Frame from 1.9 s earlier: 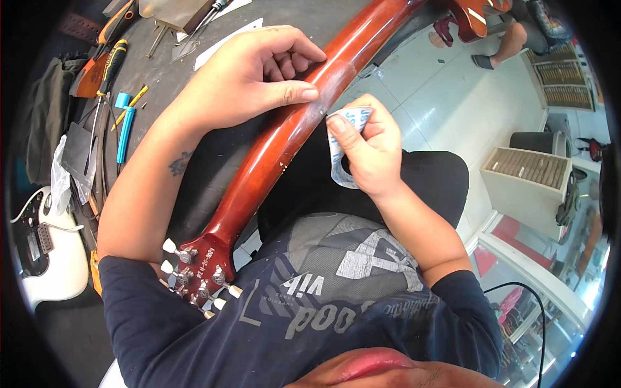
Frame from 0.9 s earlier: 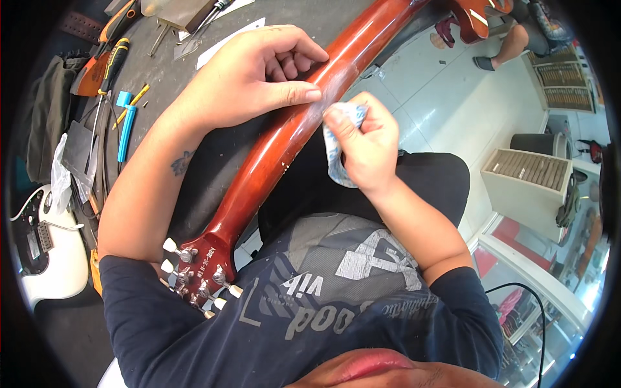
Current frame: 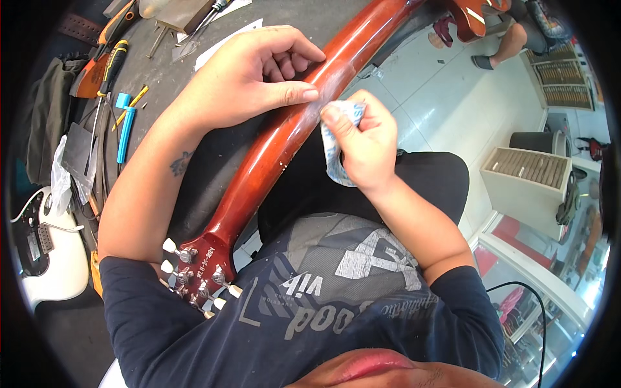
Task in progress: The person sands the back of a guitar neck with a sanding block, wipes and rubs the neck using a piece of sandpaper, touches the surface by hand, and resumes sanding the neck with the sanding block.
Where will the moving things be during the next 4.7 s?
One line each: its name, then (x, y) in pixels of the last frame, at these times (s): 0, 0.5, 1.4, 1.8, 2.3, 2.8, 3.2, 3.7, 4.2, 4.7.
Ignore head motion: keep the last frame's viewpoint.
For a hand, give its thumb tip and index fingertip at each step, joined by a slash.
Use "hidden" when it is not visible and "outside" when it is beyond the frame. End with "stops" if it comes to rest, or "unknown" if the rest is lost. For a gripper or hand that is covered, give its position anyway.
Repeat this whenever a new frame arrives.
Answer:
right hand: (328, 110)/(335, 119) (323, 108)/(334, 118) (324, 111)/(336, 121) (324, 114)/(334, 123) (328, 107)/(336, 115) (325, 106)/(335, 117) (329, 98)/(338, 107) (326, 97)/(329, 104) (326, 93)/(331, 101) (323, 90)/(328, 96)

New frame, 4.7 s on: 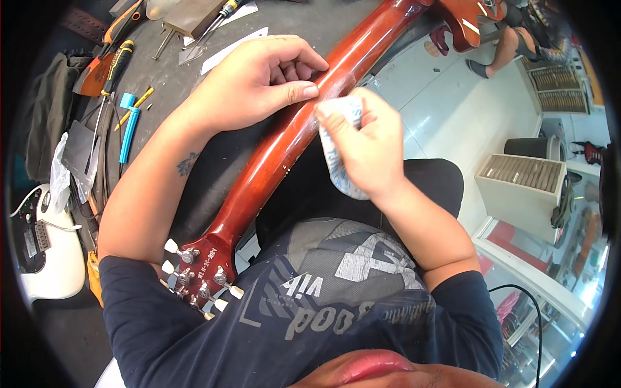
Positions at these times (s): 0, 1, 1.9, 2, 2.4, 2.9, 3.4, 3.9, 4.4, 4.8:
red-brown electric guitar: (303, 122) (302, 122) (301, 120) (303, 122) (303, 119) (302, 119) (303, 119) (304, 119) (305, 117) (308, 110)
red sandpaper with blue-printed backing: (335, 147) (347, 136) (343, 136) (341, 139) (348, 131) (341, 137) (338, 142) (334, 146) (383, 110) (410, 131)
left hand: (319, 91)/(323, 70) (319, 91)/(323, 69) (304, 72)/(320, 66) (303, 73)/(318, 67) (301, 71)/(318, 66) (302, 71)/(319, 64) (301, 72)/(318, 66) (302, 73)/(319, 68) (303, 77)/(317, 66) (324, 107)/(325, 37)
right hand: (325, 98)/(329, 103) (330, 89)/(334, 97) (332, 87)/(337, 98) (327, 89)/(335, 100) (327, 88)/(337, 99) (320, 99)/(328, 106) (319, 105)/(328, 114) (317, 108)/(326, 117) (397, 67)/(394, 75) (425, 96)/(421, 108)

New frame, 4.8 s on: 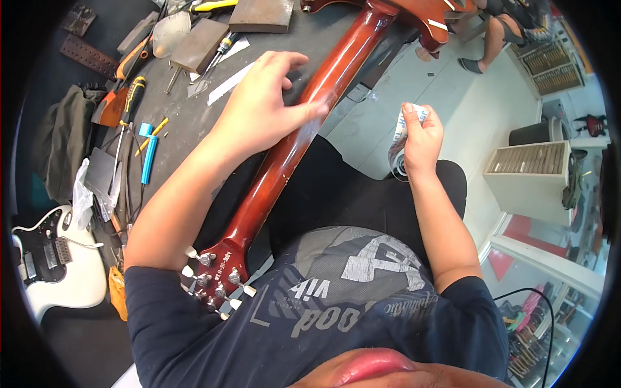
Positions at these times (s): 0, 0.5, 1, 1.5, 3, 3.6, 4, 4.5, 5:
red-brown electric guitar: (303, 128) (297, 126) (296, 126) (299, 114) (299, 115) (301, 129) (307, 125) stops
red sandpaper with blue-printed backing: (401, 136) (378, 150) (370, 154) (410, 125) (407, 126) (390, 123) (345, 116) (343, 125) (339, 125)
left hand: (316, 124)/(309, 63) (315, 123)/(309, 66) (322, 114)/(319, 54) (309, 124)/(310, 62) (318, 109)/(315, 54) (309, 100)/(314, 66) (303, 75)/(314, 53) (313, 83)/(319, 70) (315, 79)/(326, 69)
right hand: (409, 101)/(408, 113) (380, 114)/(381, 126) (366, 122)/(368, 133) (422, 100)/(417, 101) (397, 116)/(409, 120) (377, 127)/(387, 104) (341, 134)/(329, 116) (348, 127)/(327, 113) (343, 132)/(329, 118)

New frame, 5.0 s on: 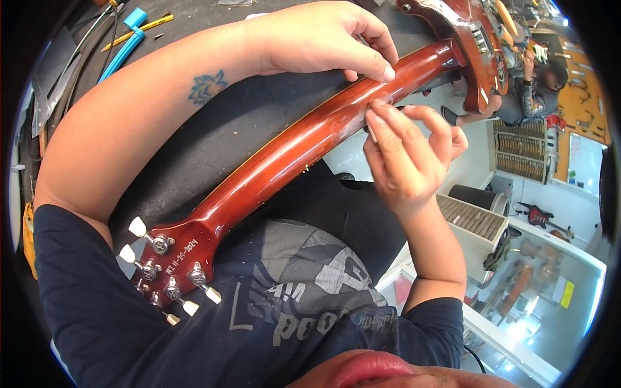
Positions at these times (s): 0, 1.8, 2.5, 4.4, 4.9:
red-brown electric guitar: (338, 116) (336, 116) (335, 114) (355, 94) (366, 98)
red sandpaper with blue-printed backing: (372, 131) (356, 144) (353, 144) hidden outside
left hand: (390, 77)/(390, 71) (393, 67)/(396, 66) (388, 64)/(392, 61) (343, 121)/(387, 89) (352, 126)/(389, 93)

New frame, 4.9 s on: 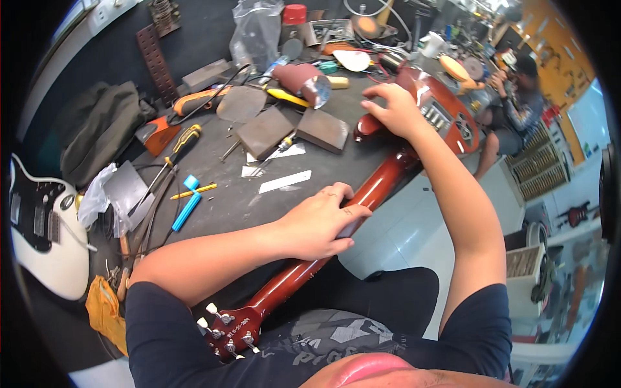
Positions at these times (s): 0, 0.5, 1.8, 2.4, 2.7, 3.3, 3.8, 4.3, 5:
red-brown electric guitar: (351, 218) (346, 217) (346, 211) (345, 211) (343, 213) (348, 209) (342, 213) (328, 219) (321, 226)
orange-edged sanding block: (322, 130) (322, 130) (322, 130) (322, 130) (322, 130) (313, 124) (416, 178) (338, 251) (341, 240)
white sanding disc: (352, 60) (352, 60) (352, 60) (352, 59) (352, 58) (360, 71) stops
left hand: (346, 240)/(366, 208) (325, 250)/(363, 211) (324, 245)/(359, 213) (333, 241)/(360, 215) (331, 239)/(359, 213) (335, 234)/(361, 210) (329, 215)/(352, 193) (326, 195)/(341, 179) (330, 193)/(342, 179)
right hand: (361, 103)/(364, 92) (365, 97)/(366, 93) (386, 66)/(389, 66) (356, 53)/(356, 50) (346, 71)/(354, 66) (312, 145)/(321, 116) (394, 198)/(420, 165) (330, 264)/(343, 238) (334, 249)/(347, 227)

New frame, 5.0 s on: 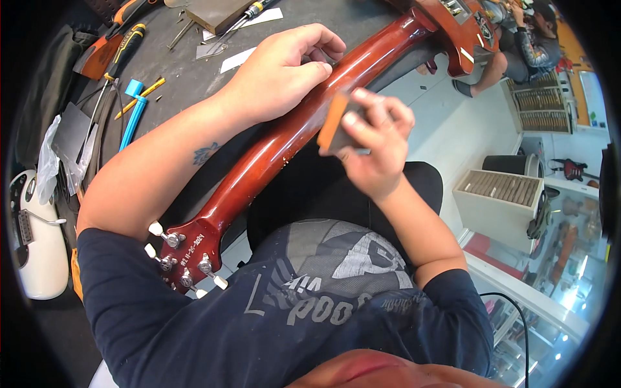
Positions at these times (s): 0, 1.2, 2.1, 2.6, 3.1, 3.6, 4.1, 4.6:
orange-edged sanding block: (342, 126) (316, 132) (315, 144) (311, 141) (319, 141) (321, 140) (327, 131) (329, 125)
left hand: (323, 64)/(340, 49) outside/(412, 363) (340, 333)/(422, 302) (248, 328)/(291, 301) (244, 309)/(276, 284) (270, 276)/(265, 264) (276, 275)/(273, 262) (391, 308)/(462, 243)
right hand: (331, 140)/(349, 109) (319, 144)/(338, 113) (315, 156)/(334, 116) (314, 157)/(328, 116) (321, 152)/(331, 106) (326, 148)/(334, 104) (334, 145)/(336, 103) (338, 142)/(339, 100)

